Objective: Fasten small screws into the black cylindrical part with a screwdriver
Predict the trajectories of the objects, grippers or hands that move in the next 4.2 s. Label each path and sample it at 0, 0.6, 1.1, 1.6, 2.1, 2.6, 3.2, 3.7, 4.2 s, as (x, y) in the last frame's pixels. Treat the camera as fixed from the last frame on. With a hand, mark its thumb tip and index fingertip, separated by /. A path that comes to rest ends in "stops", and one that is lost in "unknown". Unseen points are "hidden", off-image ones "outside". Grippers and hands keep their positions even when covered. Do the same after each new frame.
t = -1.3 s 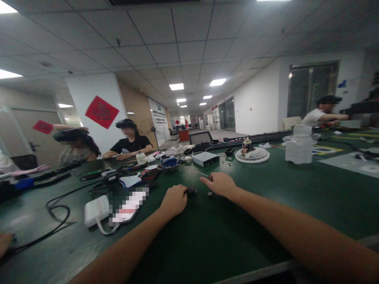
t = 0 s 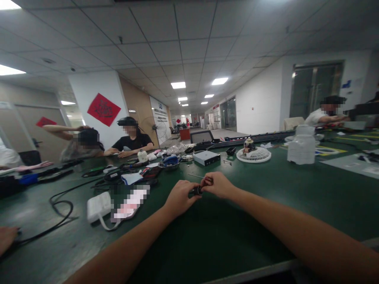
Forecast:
black cylindrical part: (195, 191) (197, 193) (198, 194) (187, 187) (188, 188) (187, 185) (189, 188) (195, 192) (196, 194)
red-handled screwdriver: (204, 178) (204, 178) (205, 179) (206, 179) (204, 185) (206, 187) (210, 178) (207, 180) (203, 182)
small round metal cap: (211, 192) (211, 192) (211, 192) (211, 192) (211, 192) (211, 192) hidden hidden (199, 193)
left hand: (200, 197)/(201, 188) (200, 199)/(203, 191) (201, 203)/(205, 192) (190, 192)/(190, 185) (188, 192)/(191, 186) (190, 188)/(189, 182) (191, 191)/(191, 183) (198, 197)/(197, 191) (198, 199)/(199, 193)
right hand: (202, 191)/(203, 187) (201, 195)/(206, 189) (203, 194)/(207, 190) (205, 182)/(206, 185) (206, 186)/(201, 186) (206, 186)/(213, 188) (210, 198)/(215, 186) (201, 194)/(205, 191) (204, 194)/(210, 189)

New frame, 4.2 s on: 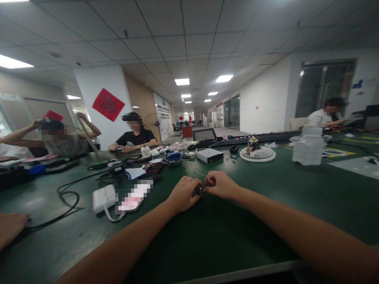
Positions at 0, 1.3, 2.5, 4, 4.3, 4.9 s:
black cylindrical part: (198, 190) (197, 190) (192, 186) (193, 190) stops
red-handled screwdriver: (206, 178) (207, 182) (205, 183) (205, 188) stops
left hand: (201, 195)/(202, 189) (199, 195)/(201, 189) (191, 191)/(191, 185) (196, 192)/(197, 188) (198, 191)/(198, 187) (198, 193)/(198, 186)
right hand: (206, 190)/(213, 186) (206, 191)/(212, 190) (205, 182)/(208, 184) (205, 189)/(208, 191) (204, 186)/(206, 190) (204, 186)/(206, 190)

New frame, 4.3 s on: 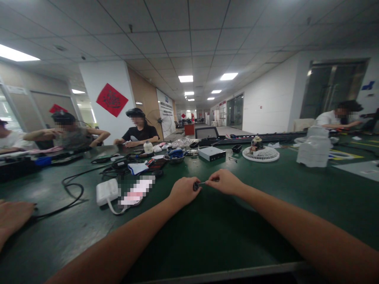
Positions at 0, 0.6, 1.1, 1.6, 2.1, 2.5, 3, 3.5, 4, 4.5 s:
red-handled screwdriver: (207, 182) (206, 183) (208, 185) (211, 181) (209, 190) (209, 177) (211, 175) (209, 182) stops
small round metal cap: hidden hidden (210, 194) (208, 190) (206, 186) (205, 183) (202, 183) (200, 183) stops
left hand: (200, 189)/(200, 185) (201, 190)/(200, 183) (201, 188)/(198, 182) (194, 187)/(195, 180) (194, 187)/(199, 179) (200, 189)/(206, 183) (202, 191)/(208, 184) (203, 194)/(209, 186) (194, 187)/(196, 181) (195, 187)/(197, 181)
right hand: (206, 183)/(209, 187) (206, 183)/(208, 187) (208, 186)/(213, 191) (207, 193)/(209, 188) (209, 203)/(210, 195) (209, 186)/(207, 183) (208, 185)/(209, 182) (206, 190)/(208, 184) (210, 182)/(211, 178) (212, 183)/(210, 183)

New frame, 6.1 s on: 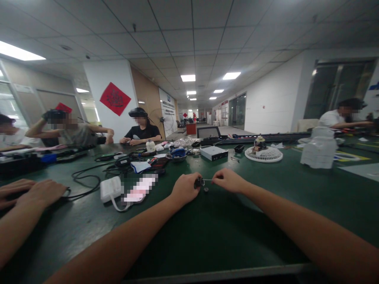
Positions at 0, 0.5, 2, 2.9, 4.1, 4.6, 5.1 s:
black cylindrical part: (198, 182) (198, 183) (199, 185) (203, 184) (204, 188) (198, 185) (199, 184)
red-handled screwdriver: (213, 180) (210, 179) (214, 178) (217, 172) (213, 178) stops
left hand: (199, 186)/(202, 181) (199, 185)/(197, 182) (202, 188)/(200, 182) (208, 190)/(207, 183) (207, 196)/(210, 187) (197, 190)/(199, 183) (197, 188)/(199, 182)
right hand: (214, 181)/(213, 186) (209, 191)/(211, 191) (211, 188)/(219, 188) (213, 182)/(219, 182) (213, 189)/(220, 187) (212, 182)/(215, 185) (213, 182)/(206, 181)

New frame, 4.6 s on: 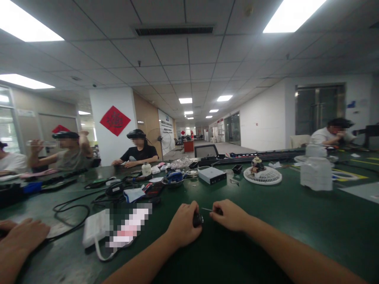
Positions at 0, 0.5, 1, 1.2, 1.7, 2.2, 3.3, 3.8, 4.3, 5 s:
red-handled screwdriver: (213, 211) (211, 212) (211, 215) (212, 218) (211, 220) (213, 217) (213, 214) stops
left hand: (196, 226)/(197, 217) (195, 224)/(198, 215) (200, 225)/(203, 215) (200, 225)/(205, 214) (203, 226)/(210, 213) (203, 224)/(209, 213) (201, 224)/(204, 216) (203, 226)/(207, 216) (204, 226)/(206, 216) (205, 229)/(208, 218)
right hand: (212, 215)/(216, 218) (213, 215)/(206, 213) (214, 217)/(207, 217) (214, 221)/(206, 223) (216, 220)/(211, 225) (216, 218)/(212, 220) (217, 213)/(214, 215) (213, 218)/(214, 219) (212, 224)/(213, 220) (212, 219)/(211, 217)

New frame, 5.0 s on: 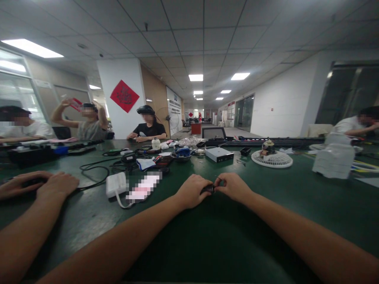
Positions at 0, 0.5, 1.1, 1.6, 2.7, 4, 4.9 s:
left hand: (210, 195)/(213, 187) (210, 196)/(215, 188) (211, 194)/(211, 189) (207, 191)/(206, 185) (205, 191)/(210, 184) (202, 188)/(208, 182) (208, 194)/(216, 188)

